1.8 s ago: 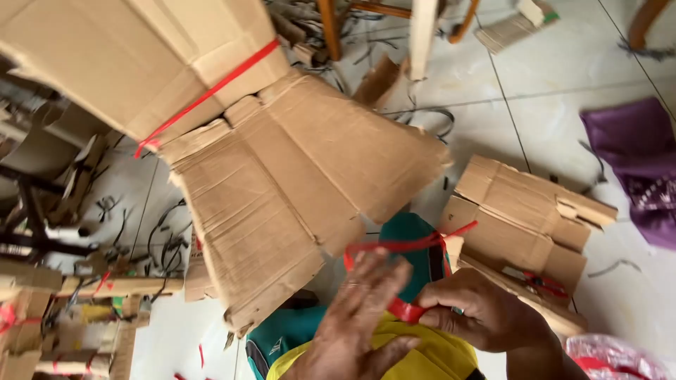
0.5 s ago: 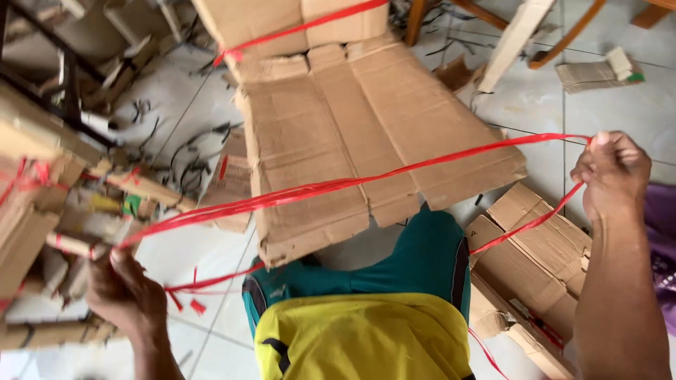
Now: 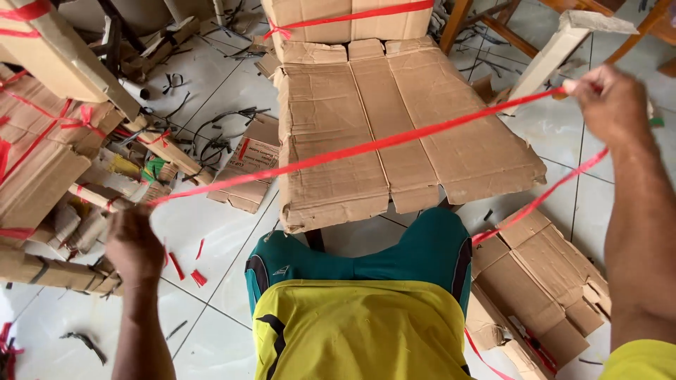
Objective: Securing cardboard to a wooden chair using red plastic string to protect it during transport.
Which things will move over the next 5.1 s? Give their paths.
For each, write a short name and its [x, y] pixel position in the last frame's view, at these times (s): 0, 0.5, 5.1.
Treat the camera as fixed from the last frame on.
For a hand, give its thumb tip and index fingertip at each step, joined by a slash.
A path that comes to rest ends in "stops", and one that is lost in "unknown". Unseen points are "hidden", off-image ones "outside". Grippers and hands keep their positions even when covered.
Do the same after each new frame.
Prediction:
red plastic string: [364, 148] [384, 139] [388, 135]
left hand: [141, 206]/[151, 213] [228, 251]/[234, 251] [224, 255]/[228, 252]
right hand: [572, 87]/[581, 90] [572, 152]/[569, 148] unknown

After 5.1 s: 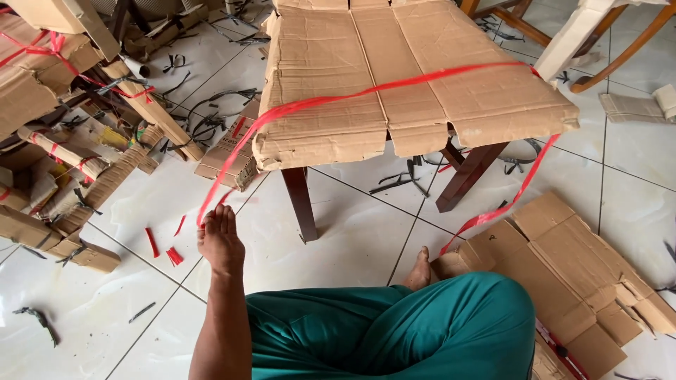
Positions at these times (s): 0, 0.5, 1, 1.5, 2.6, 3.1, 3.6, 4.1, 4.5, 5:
red plastic string: [391, 85] [360, 69] [359, 77] [360, 75] [374, 61] [366, 77] [352, 84] [340, 66] [342, 70] [345, 48]
dark wooden chair covered in cardboard: [401, 74] [401, 74] [401, 74] [401, 74] [401, 74] [394, 87] [364, 101] [357, 90] stops
left hand: [207, 217]/[212, 214] [246, 205]/[257, 204] [280, 195]/[285, 200] [283, 192]/[287, 200] [347, 246]/[363, 249] [341, 261]/[356, 265] [344, 266]/[355, 265] [359, 255]/[361, 251] [390, 195]/[392, 193] [410, 187]/[412, 187]

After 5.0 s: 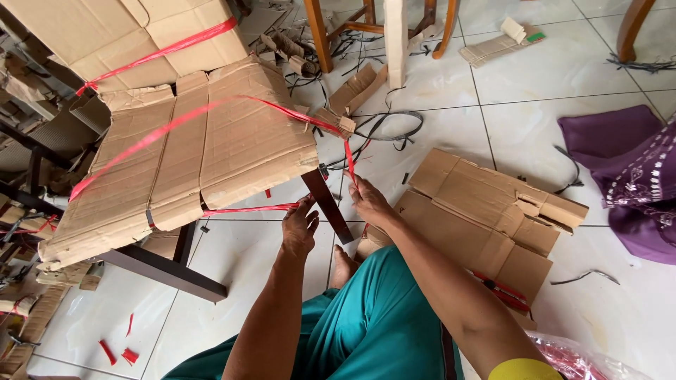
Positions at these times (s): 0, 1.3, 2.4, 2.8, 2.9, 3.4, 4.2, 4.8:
red plastic string: [180, 121] [223, 147] [213, 169] [203, 173] [197, 174] [184, 181] [140, 271] [137, 257]
dark wooden chair covered in cardboard: [185, 148] [185, 148] [185, 148] [185, 148] [185, 148] [173, 155] [122, 196] [155, 193]
left hand: [303, 200]/[307, 199] [261, 237]/[268, 236] [325, 191]/[306, 148] [327, 158]/[321, 154] [322, 162]/[320, 158] [292, 170]/[301, 157] [122, 285]/[124, 264] [34, 197]/[47, 199]
right hand: [349, 189]/[345, 173] [393, 151]/[389, 150] [362, 116]/[370, 124] [354, 123]/[362, 131] [354, 130]/[363, 139] [339, 157]/[344, 164] [260, 243]/[260, 250] [284, 231]/[279, 239]

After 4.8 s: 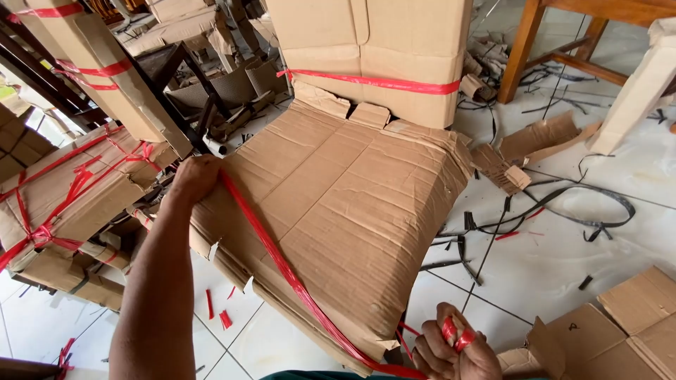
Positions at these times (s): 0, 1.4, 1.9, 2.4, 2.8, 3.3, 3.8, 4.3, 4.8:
red plastic string: [290, 277] [338, 248] [352, 255] [333, 239] [325, 240] [323, 242] [337, 248] stops
left hand: [214, 161]/[220, 164] [224, 160]/[220, 170] [231, 172]/[217, 162] [356, 364]/[373, 292] [373, 342]/[383, 290] [383, 348]/[387, 294] [390, 350]/[396, 296] [423, 332]/[435, 307] [438, 335]/[419, 319]
right hand: [459, 328]/[448, 333] [495, 288]/[491, 296] [499, 299]/[492, 307] [496, 302]/[490, 316] [492, 305]/[485, 319] [503, 300]/[498, 314] [505, 302]/[497, 312] [519, 314]/[510, 322] [550, 326]/[544, 344]

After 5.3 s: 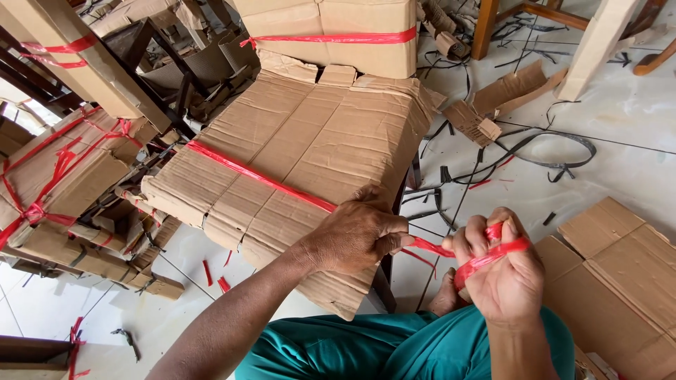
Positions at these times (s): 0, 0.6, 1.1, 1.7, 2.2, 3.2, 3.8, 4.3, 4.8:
red plastic string: [296, 194] [310, 198] [310, 198] [311, 188] [314, 188] [298, 176] [301, 181] [346, 195] [319, 190]
left hand: [404, 247]/[395, 249] [403, 207]/[399, 230] [401, 207]/[397, 230] [413, 214]/[406, 231] [273, 181]/[285, 166] [185, 149]/[186, 160] [182, 158]/[177, 134] [335, 195]/[331, 187] [425, 228]/[416, 219]
right hand: [509, 224]/[497, 235] [476, 298]/[477, 280] [419, 228]/[409, 218] [429, 227]/[418, 223] [453, 211]/[440, 221] [456, 204]/[447, 219] [472, 213]/[460, 225] [468, 222]/[451, 233] [463, 212]/[443, 220]

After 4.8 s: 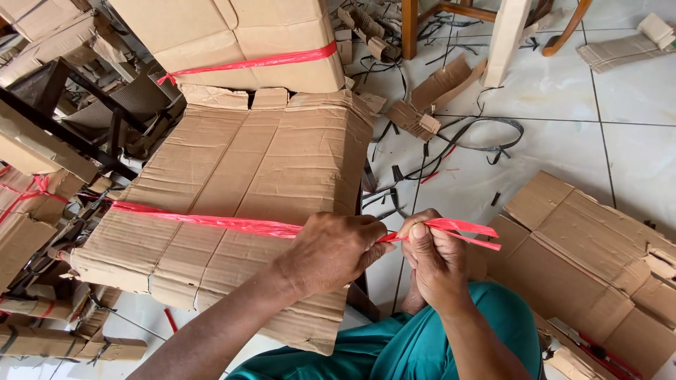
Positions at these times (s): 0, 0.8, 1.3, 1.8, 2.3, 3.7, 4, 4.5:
red plastic string: [269, 228] [261, 215] [239, 217] [236, 220] [234, 213] [237, 220] [240, 222] [228, 225]
left hand: [384, 248]/[375, 240] [360, 210]/[348, 223] [329, 215]/[311, 232] [320, 220]/[313, 223] [315, 216]/[310, 219] [318, 218]/[315, 225] [315, 216]/[315, 224] [310, 215]/[316, 222]
right hand: [417, 227]/[400, 237] [449, 210]/[447, 196] [491, 246]/[499, 233] [488, 240]/[489, 230] [505, 243]/[504, 233] [374, 239]/[370, 254] [370, 237]/[356, 222] [319, 228]/[320, 213]

